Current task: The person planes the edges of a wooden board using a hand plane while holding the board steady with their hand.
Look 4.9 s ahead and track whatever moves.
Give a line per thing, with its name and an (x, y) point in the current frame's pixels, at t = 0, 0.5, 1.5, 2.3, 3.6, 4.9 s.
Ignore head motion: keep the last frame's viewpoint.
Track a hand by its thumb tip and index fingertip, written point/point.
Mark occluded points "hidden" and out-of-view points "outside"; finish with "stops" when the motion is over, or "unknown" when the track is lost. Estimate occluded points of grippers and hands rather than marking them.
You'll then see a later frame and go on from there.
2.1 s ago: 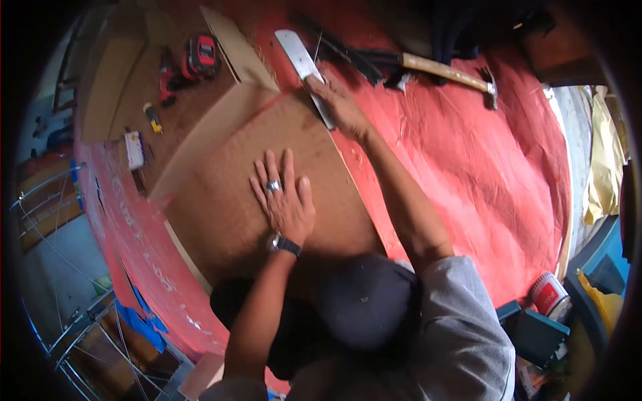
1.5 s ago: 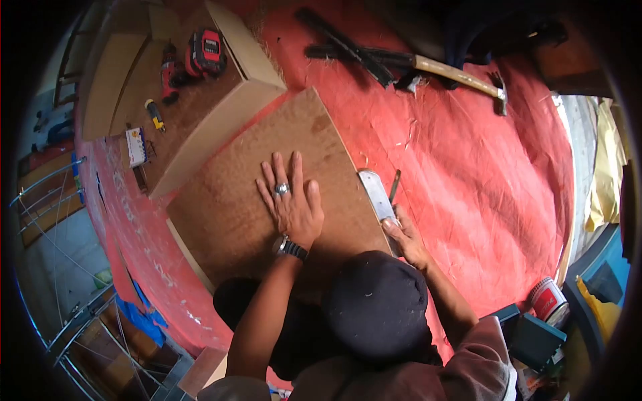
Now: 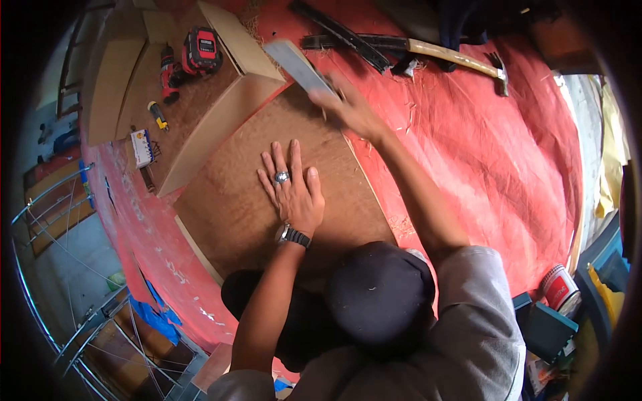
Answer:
wooden hand plane with silver metal face: (305, 76) (376, 188) (304, 68) (306, 68) (363, 152) (335, 96)
right hand: (312, 95)/(314, 89) (380, 212)/(381, 196) (314, 89)/(316, 88) (310, 81)/(314, 83) (360, 167)/(367, 165) (338, 108)/(332, 108)

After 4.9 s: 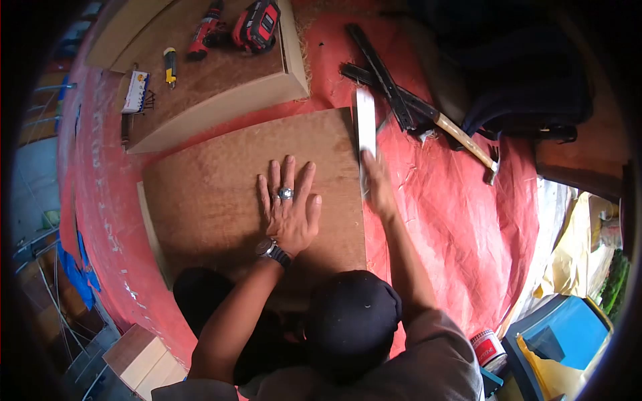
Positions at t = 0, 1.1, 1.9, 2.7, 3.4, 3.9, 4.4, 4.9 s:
wooden hand plane with silver metal face: (366, 138) (356, 88) (370, 208) (368, 232) (359, 165) (368, 210) (368, 213) (368, 172)
right hand: (366, 151)/(356, 147) (354, 97)/(354, 105) (370, 213)/(371, 208) (367, 252)/(367, 237) (368, 189)/(371, 159) (368, 226)/(373, 199) (367, 231)/(365, 210) (370, 194)/(365, 175)

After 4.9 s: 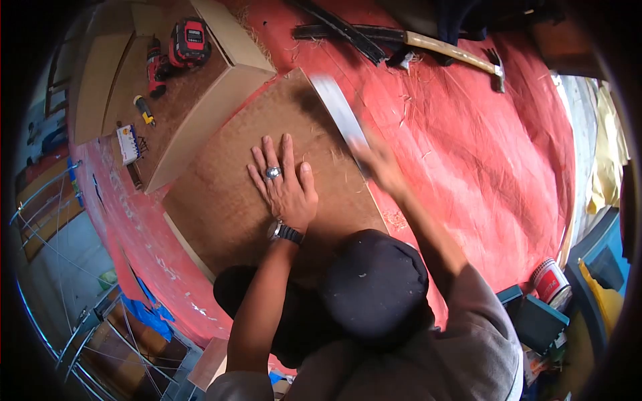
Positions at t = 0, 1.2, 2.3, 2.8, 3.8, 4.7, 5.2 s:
wooden hand plane with silver metal face: (344, 120) (338, 136) (342, 121) (372, 181) (406, 251) (295, 48) (342, 122)
left hand: (304, 164)/(285, 138) (319, 168)/(301, 139) (322, 167)/(305, 139) unknown
right hand: (353, 142)/(346, 125) (353, 164)/(355, 126) (353, 146)/(350, 113) (383, 207)/(380, 177) (410, 268)/(409, 246) (301, 65)/(296, 57) (347, 147)/(349, 123)

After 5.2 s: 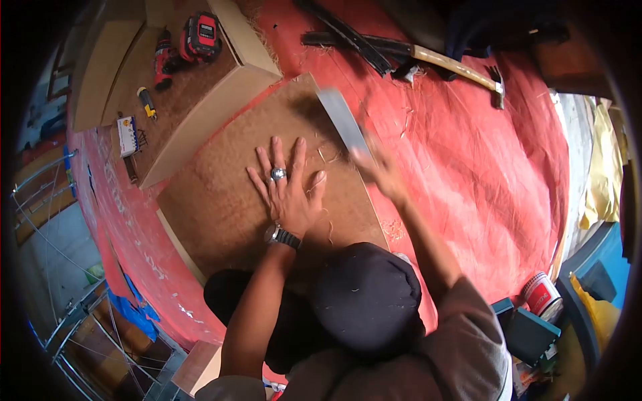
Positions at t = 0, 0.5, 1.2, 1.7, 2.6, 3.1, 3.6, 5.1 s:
wooden hand plane with silver metal face: (347, 129) (380, 208) (370, 173) (341, 118) (321, 72) (338, 112) (373, 196) (345, 127)
right hand: (351, 153)/(353, 131) (382, 232)/(381, 211) (374, 191)/(362, 175) (347, 146)/(347, 123) (328, 91)/(322, 82) (346, 134)/(348, 113) (378, 220)/(378, 194) (358, 157)/(353, 126)

